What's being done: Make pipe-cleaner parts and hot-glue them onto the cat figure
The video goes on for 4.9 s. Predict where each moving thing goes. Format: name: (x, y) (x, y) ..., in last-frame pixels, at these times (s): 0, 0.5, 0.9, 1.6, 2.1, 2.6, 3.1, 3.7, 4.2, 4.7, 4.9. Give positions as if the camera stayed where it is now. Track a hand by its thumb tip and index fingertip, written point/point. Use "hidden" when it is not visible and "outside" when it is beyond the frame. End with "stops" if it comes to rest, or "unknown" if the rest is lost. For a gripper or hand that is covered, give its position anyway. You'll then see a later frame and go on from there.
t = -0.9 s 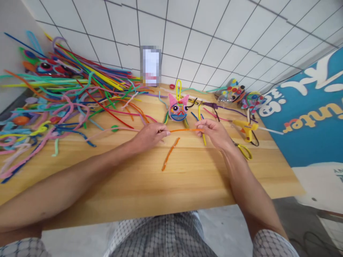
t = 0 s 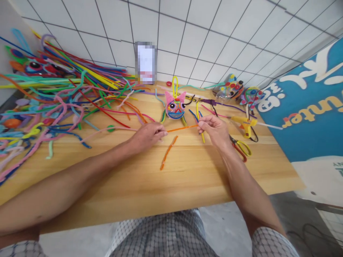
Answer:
orange pipe cleaner: (182, 128) (175, 135) (181, 132) (176, 132) (184, 124) (207, 123) (176, 136) (180, 132) (181, 126) stops
left hand: (167, 133)/(163, 137) (171, 137)/(168, 141) (168, 137)/(162, 141) (168, 132)/(167, 136) (165, 130)/(165, 133) (170, 135)/(168, 139) (171, 138)/(173, 137) (169, 133)/(166, 138) (168, 127)/(165, 133) stops
right hand: (198, 121)/(199, 121) (177, 134)/(175, 136) (182, 132)/(180, 134) (181, 133)/(179, 134) (195, 126)/(191, 123) (208, 117)/(207, 118) (180, 136)/(178, 138) (183, 134)/(182, 131) (191, 127)/(188, 128) (194, 129)/(189, 123) (196, 129)/(195, 116)

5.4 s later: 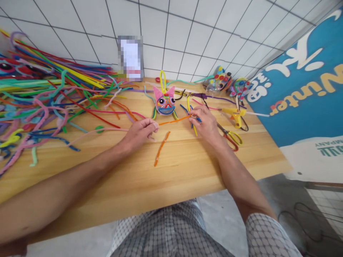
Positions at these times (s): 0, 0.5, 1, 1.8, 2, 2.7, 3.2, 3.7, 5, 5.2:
orange pipe cleaner: (176, 121) (176, 120) (176, 119) (183, 124) (183, 123) (173, 117) (179, 120) (182, 121) (181, 126) (180, 127)
left hand: (160, 125)/(157, 130) (162, 127)/(157, 131) (162, 127)/(158, 132) (167, 137)/(165, 141) (167, 138)/(164, 143) (170, 143)/(163, 144) (171, 140)/(169, 142) (170, 143)/(166, 149) (167, 142)/(164, 149) (166, 140)/(168, 142)
right hand: (190, 118)/(187, 115) (189, 115)/(191, 118) (193, 113)/(198, 100) (181, 117)/(178, 125) (178, 119)/(177, 128) (170, 118)/(172, 125) (174, 121)/(176, 128) (173, 123)/(178, 131) (182, 118)/(184, 127) (180, 120)/(182, 128)

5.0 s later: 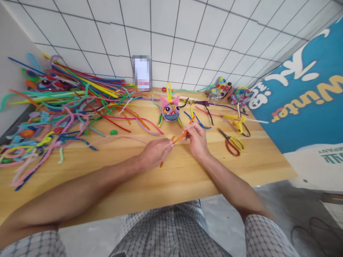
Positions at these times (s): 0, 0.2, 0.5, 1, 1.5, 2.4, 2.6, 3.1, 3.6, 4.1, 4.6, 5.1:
orange pipe cleaner: (185, 131) (184, 132) (184, 132) (195, 128) (187, 123) (178, 129) (177, 132) (171, 136) (169, 138) (178, 144) (163, 147) (173, 147)
pale pink pipe cleaner: (122, 138) (122, 138) (122, 138) (122, 138) (136, 141) (126, 117) (120, 119) stops
left hand: (173, 146)/(169, 152) (172, 144)/(173, 146) (172, 148)/(173, 153) (167, 138)/(168, 134) (145, 116)/(148, 110) (131, 97)/(129, 98) (156, 112)/(155, 116) (166, 137)/(165, 138) (165, 138)/(165, 141) (163, 132)/(164, 133) (161, 123)/(159, 127) (162, 130)/(161, 132)
right hand: (186, 124)/(188, 132) (185, 126)/(186, 133) (184, 126)/(186, 133) (192, 117)/(194, 121) (185, 124)/(185, 125) (177, 131)/(176, 134) (176, 133)/(174, 136) (174, 137)/(171, 140) (172, 138)/(172, 140) (167, 133)/(170, 136) (160, 129)/(165, 133) (162, 131)/(168, 135)

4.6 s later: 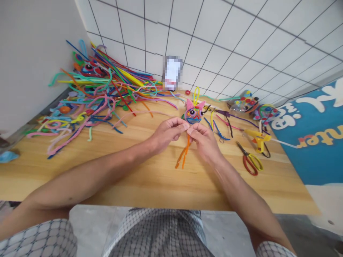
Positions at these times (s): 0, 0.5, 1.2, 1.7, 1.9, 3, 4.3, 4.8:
orange pipe cleaner: (187, 148) (195, 151) (197, 151) (199, 153) (197, 155) (186, 152) (189, 147) (203, 132)
left hand: (191, 125)/(185, 128) (187, 131)/(185, 133) (188, 131)/(185, 134) (191, 132)/(187, 131) (186, 134)/(184, 135) (191, 128)/(184, 133) (196, 123)/(188, 129) (205, 110)/(195, 115)
right hand: (187, 130)/(190, 135) (188, 133)/(193, 138) (188, 132)/(193, 137) (188, 133)/(191, 139) (186, 136)/(190, 140) (186, 133)/(188, 139) (191, 128)/(192, 135) (199, 113)/(198, 121)

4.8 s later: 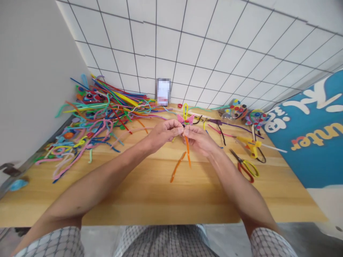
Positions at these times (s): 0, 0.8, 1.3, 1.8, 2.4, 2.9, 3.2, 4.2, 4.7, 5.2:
orange pipe cleaner: (188, 148) (190, 142) (194, 147) (191, 143) (186, 141) (193, 146) (187, 142) (193, 147) (191, 145) (192, 144)
left hand: (187, 129)/(181, 132) (193, 125)/(186, 130) (191, 128)/(185, 130) (190, 125)/(186, 130) (192, 126)/(184, 131) (190, 132)/(185, 132) (190, 127)/(184, 131) (191, 130)/(185, 132) stops

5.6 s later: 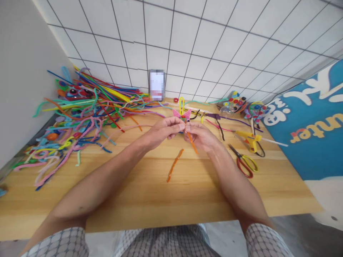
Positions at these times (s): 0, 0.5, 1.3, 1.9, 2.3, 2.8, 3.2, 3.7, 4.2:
orange pipe cleaner: (192, 141) (189, 138) (191, 141) (192, 140) (186, 138) (185, 136) (188, 138) (187, 135) (181, 136)

